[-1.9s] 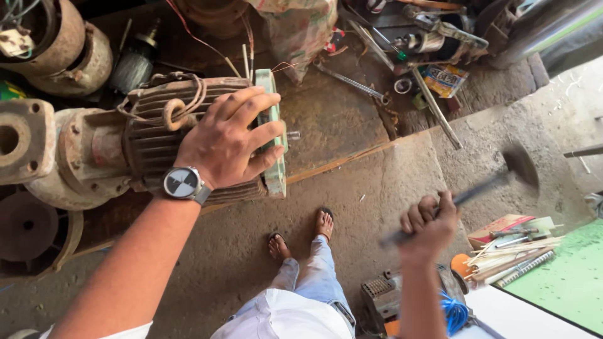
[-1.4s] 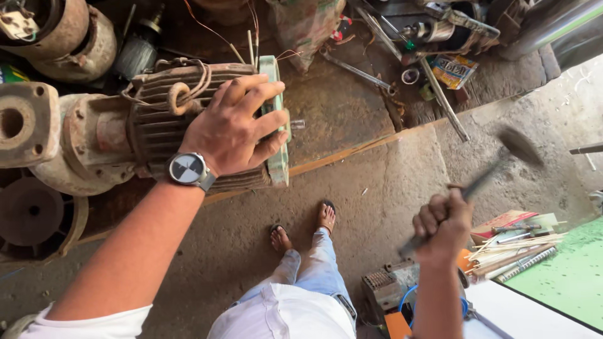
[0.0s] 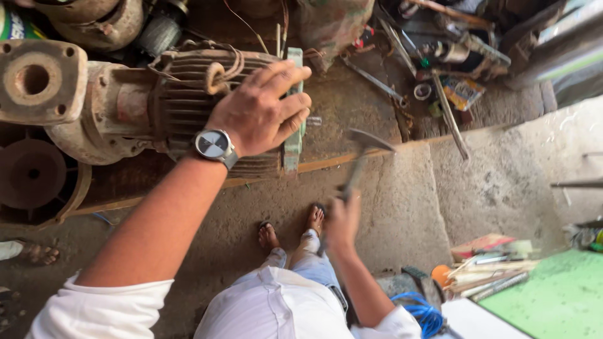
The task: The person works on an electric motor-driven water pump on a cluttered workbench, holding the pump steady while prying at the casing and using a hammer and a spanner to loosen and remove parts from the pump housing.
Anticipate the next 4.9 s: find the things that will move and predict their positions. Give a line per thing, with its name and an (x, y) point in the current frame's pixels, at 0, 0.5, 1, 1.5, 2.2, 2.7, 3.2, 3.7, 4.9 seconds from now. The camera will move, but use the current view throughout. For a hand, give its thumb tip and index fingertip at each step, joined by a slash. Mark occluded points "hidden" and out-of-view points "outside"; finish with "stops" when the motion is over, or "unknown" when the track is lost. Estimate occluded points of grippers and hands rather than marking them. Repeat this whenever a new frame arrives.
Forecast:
metal-handled hammer: (352, 179) (374, 138) (372, 126) (365, 128) stops
small metal bolt: hidden hidden hidden hidden hidden hidden (202, 174) (322, 78) (302, 69)
left hand: (306, 113)/(300, 103) (305, 118)/(300, 109) (298, 122)/(297, 106) (51, 229)/(43, 224) outside outside (192, 191)/(187, 170) (275, 113)/(265, 101) (294, 117)/(282, 106)
right hand: (335, 196)/(339, 187) (376, 155)/(384, 133) (365, 131)/(372, 106) (354, 133)/(357, 118) (327, 181)/(326, 174) (315, 179)/(315, 169) (228, 183)/(215, 159) (331, 87)/(336, 77) (303, 73)/(303, 66)

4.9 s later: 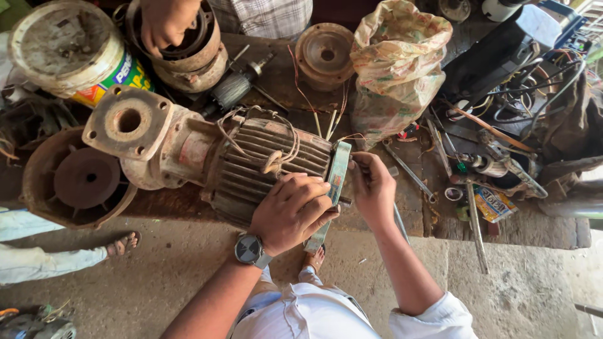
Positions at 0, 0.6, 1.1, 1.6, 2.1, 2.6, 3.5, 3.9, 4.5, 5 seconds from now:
small metal bolt: hidden hidden hidden hidden (351, 211) (320, 233) (318, 233) (322, 233) (322, 227) hidden
right hand: (352, 163)/(353, 157) (355, 152)/(347, 163) (356, 153)/(349, 158) (356, 153)/(351, 159) (360, 224)/(358, 215) (328, 235)/(324, 229) (319, 225)/(321, 233) (320, 227)/(323, 229) (319, 222)/(318, 237) (318, 228)/(318, 223)

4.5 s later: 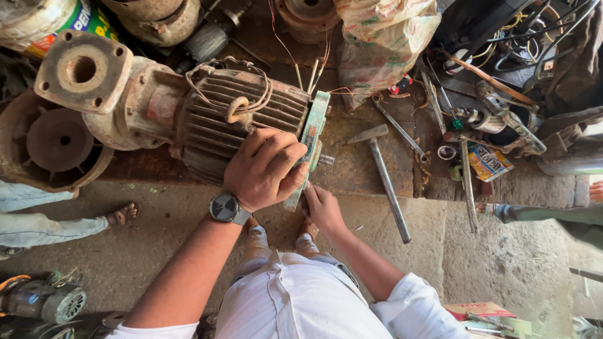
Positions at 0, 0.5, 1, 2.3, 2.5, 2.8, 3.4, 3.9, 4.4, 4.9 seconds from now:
small metal bolt: hidden hidden hidden hidden hidden (44, 50) (344, 174) (315, 193) (310, 186) (307, 175)
left hand: (306, 160)/(304, 145) (307, 161)/(300, 147) (34, 46)/(18, 32) outside outside (27, 52)/(21, 38) (289, 160)/(288, 133) (311, 208)/(324, 157) (296, 209)/(300, 143) (298, 210)/(298, 141)
right hand: (301, 181)/(302, 197) (299, 186)/(300, 181) (300, 194)/(300, 192) (336, 245)/(334, 247) (354, 248)/(354, 248) (343, 234)/(347, 226) (349, 187)/(353, 178) (318, 200)/(318, 190) (309, 190)/(314, 184) (310, 175)/(306, 190)

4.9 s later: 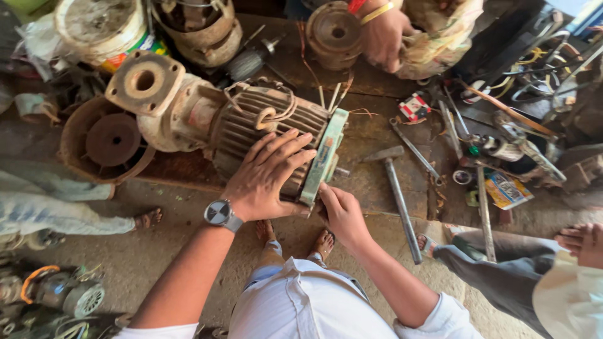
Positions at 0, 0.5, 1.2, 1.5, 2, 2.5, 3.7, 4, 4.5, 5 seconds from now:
left hand: (308, 215)/(312, 151) (308, 211)/(313, 151) (304, 207)/(307, 147) (305, 208)/(310, 149) (305, 206)/(309, 149) (305, 205)/(307, 147) (319, 205)/(317, 152) (319, 206)/(318, 154) (315, 207)/(314, 154) (310, 210)/(311, 156)
right hand: (322, 186)/(318, 201) (322, 193)/(319, 203) (326, 192)/(326, 177) (325, 190)/(325, 177) (330, 189)/(333, 169) (331, 182)/(334, 168) (395, 218)/(406, 196) (382, 207)/(392, 191) (342, 172)/(343, 170) (347, 178)/(347, 188)

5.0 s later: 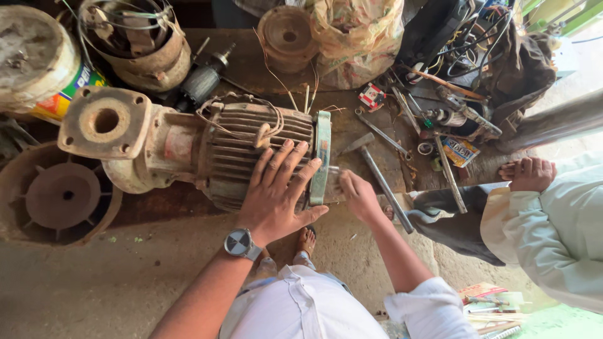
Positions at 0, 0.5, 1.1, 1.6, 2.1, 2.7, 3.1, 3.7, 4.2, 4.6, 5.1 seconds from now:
small metal bolt: hidden hidden hidden hidden hidden hidden outside outside (373, 181) (375, 155) (336, 152)
left hand: (327, 209)/(317, 159) (318, 208)/(312, 158) (277, 207)/(268, 175) (229, 177)/(207, 139) (123, 193)/(102, 176) outside outside outside (335, 195)/(356, 164) (351, 163)/(357, 136) (347, 162)/(347, 139)
right hand: (337, 171)/(339, 180) (337, 200)/(349, 186) (334, 199)/(352, 187) (334, 199)/(352, 186) (337, 196)/(350, 185) (336, 195)/(350, 183) (334, 195)/(349, 183) (343, 191)/(353, 184) (355, 195)/(358, 168) (367, 155)/(373, 149) (332, 144)/(339, 142)

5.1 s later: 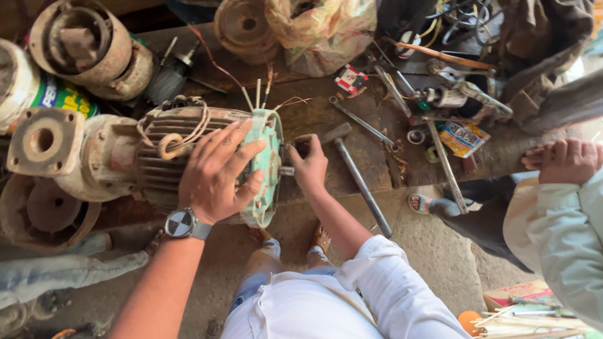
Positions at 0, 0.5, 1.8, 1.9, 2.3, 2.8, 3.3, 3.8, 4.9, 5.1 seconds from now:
right hand: (287, 140)/(298, 137) (280, 142)/(285, 139) (274, 133)/(279, 132) (275, 132)/(277, 138) (277, 131)/(279, 141) (281, 134)/(279, 139) (281, 134)/(278, 141) (278, 131)/(285, 138) (276, 131)/(277, 134) (276, 130)/(281, 131)

